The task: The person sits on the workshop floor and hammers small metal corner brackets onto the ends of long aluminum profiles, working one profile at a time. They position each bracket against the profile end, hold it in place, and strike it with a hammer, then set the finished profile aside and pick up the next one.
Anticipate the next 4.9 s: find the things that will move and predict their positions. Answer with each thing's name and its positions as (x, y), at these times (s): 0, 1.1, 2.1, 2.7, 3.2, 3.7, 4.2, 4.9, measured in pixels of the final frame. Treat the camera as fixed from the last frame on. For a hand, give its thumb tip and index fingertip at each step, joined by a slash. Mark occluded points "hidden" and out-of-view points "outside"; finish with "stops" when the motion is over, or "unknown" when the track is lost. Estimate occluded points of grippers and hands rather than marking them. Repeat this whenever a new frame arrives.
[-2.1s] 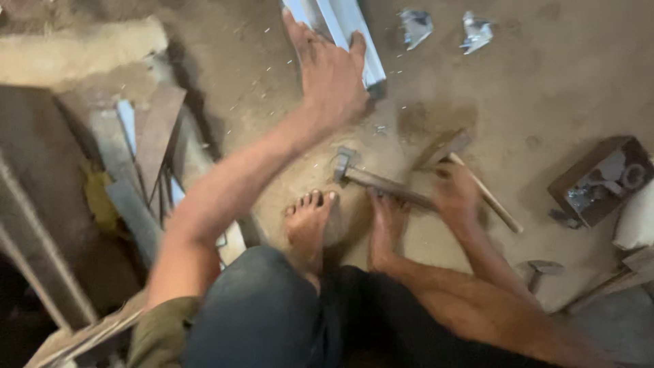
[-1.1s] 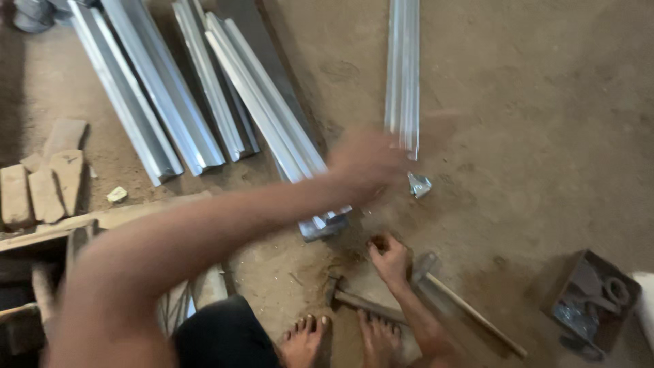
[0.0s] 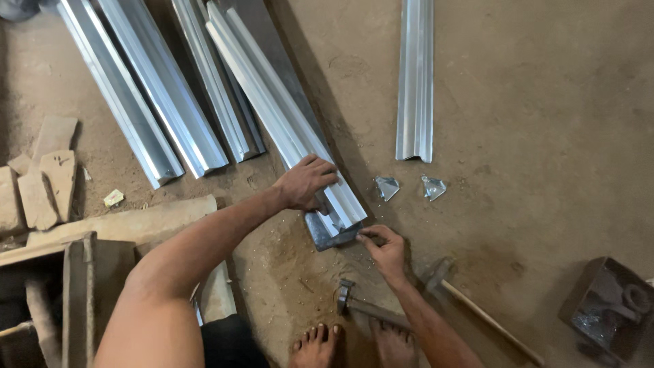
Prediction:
long aluminum profile: (284, 121) (320, 121) (347, 192) (358, 207) (356, 210) (356, 209) (354, 204) (355, 202)
hammer with long head and light wooden handle: (480, 312) (480, 312) (480, 312) (480, 312) (463, 311) (399, 265) (434, 298) (437, 298)
left hand: (322, 215)/(336, 180) (379, 171)/(364, 170) (349, 264)/(364, 210) (369, 246)/(379, 200) (369, 250)/(373, 208) (365, 255)/(371, 211) (366, 254)/(373, 213) (358, 253)/(378, 209)
right hand: (360, 238)/(362, 232) (363, 203)/(364, 198) (363, 240)/(359, 238) (398, 258)/(403, 244) (482, 351)/(498, 339) (427, 312)/(441, 316) (437, 313)/(443, 294) (442, 331)/(455, 311)

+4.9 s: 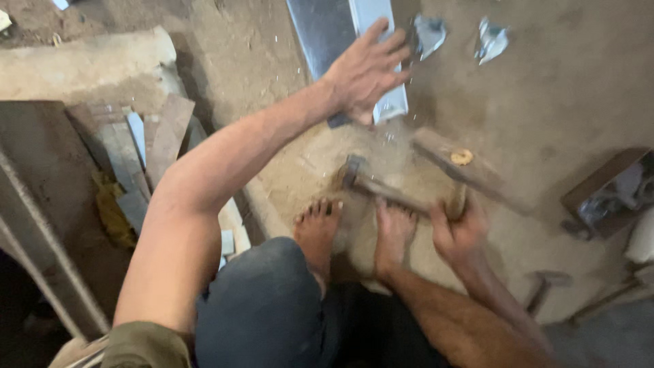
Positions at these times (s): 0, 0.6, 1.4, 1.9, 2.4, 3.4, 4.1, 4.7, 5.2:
long aluminum profile: (380, 56) (378, 49) (392, 62) (347, 46) (312, 17) outside outside outside outside
hammer with long head and light wooden handle: (459, 186) (563, 248) (502, 179) stops
hammer with short head and dark handle: (390, 193) (390, 193) (403, 199) (443, 167) (413, 151) (375, 194) (358, 189) stops
left hand: (369, 124)/(403, 67) (377, 125)/(399, 73) (375, 80)/(399, 59) (412, 22)/(387, 6) unknown
right hand: (450, 212)/(467, 194) (533, 243)/(527, 220) (366, 192)/(373, 174) (416, 157)/(439, 125) (401, 133)/(397, 131) (371, 171)/(380, 149) (369, 149)/(383, 123) (404, 122)/(425, 77) (466, 14)/outside

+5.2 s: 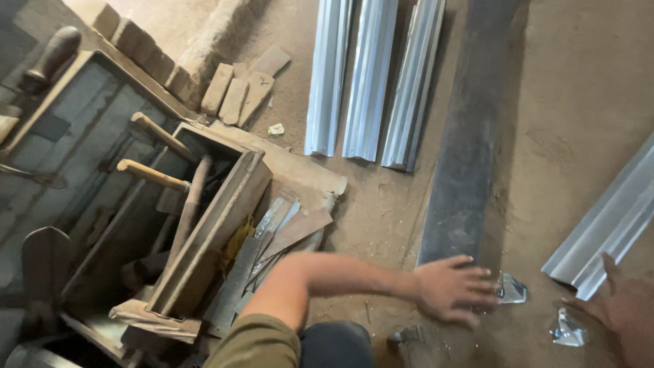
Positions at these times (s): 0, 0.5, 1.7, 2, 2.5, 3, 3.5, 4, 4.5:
long aluminum profile: (608, 220) (610, 223) (550, 207) (476, 205) (475, 205) (471, 182) (464, 183) (459, 247) (458, 243)
small metal corner piece: hidden hidden hidden hidden hidden (487, 344) outside (453, 338) hidden
left hand: (475, 326)/(497, 300) (468, 324)/(475, 300) (449, 335)/(491, 306) (418, 304)/(447, 276) (414, 297)/(450, 282) (418, 302)/(453, 285) (419, 301)/(453, 285) (417, 306)/(455, 291) (421, 313)/(459, 296)
right hand: (548, 298)/(594, 248) (554, 283)/(557, 263) (456, 362)/(454, 351) (443, 361)/(445, 346) (498, 305)/(518, 301) (490, 352)/(503, 350) outside (439, 349)/(466, 335) (442, 336)/(468, 323)

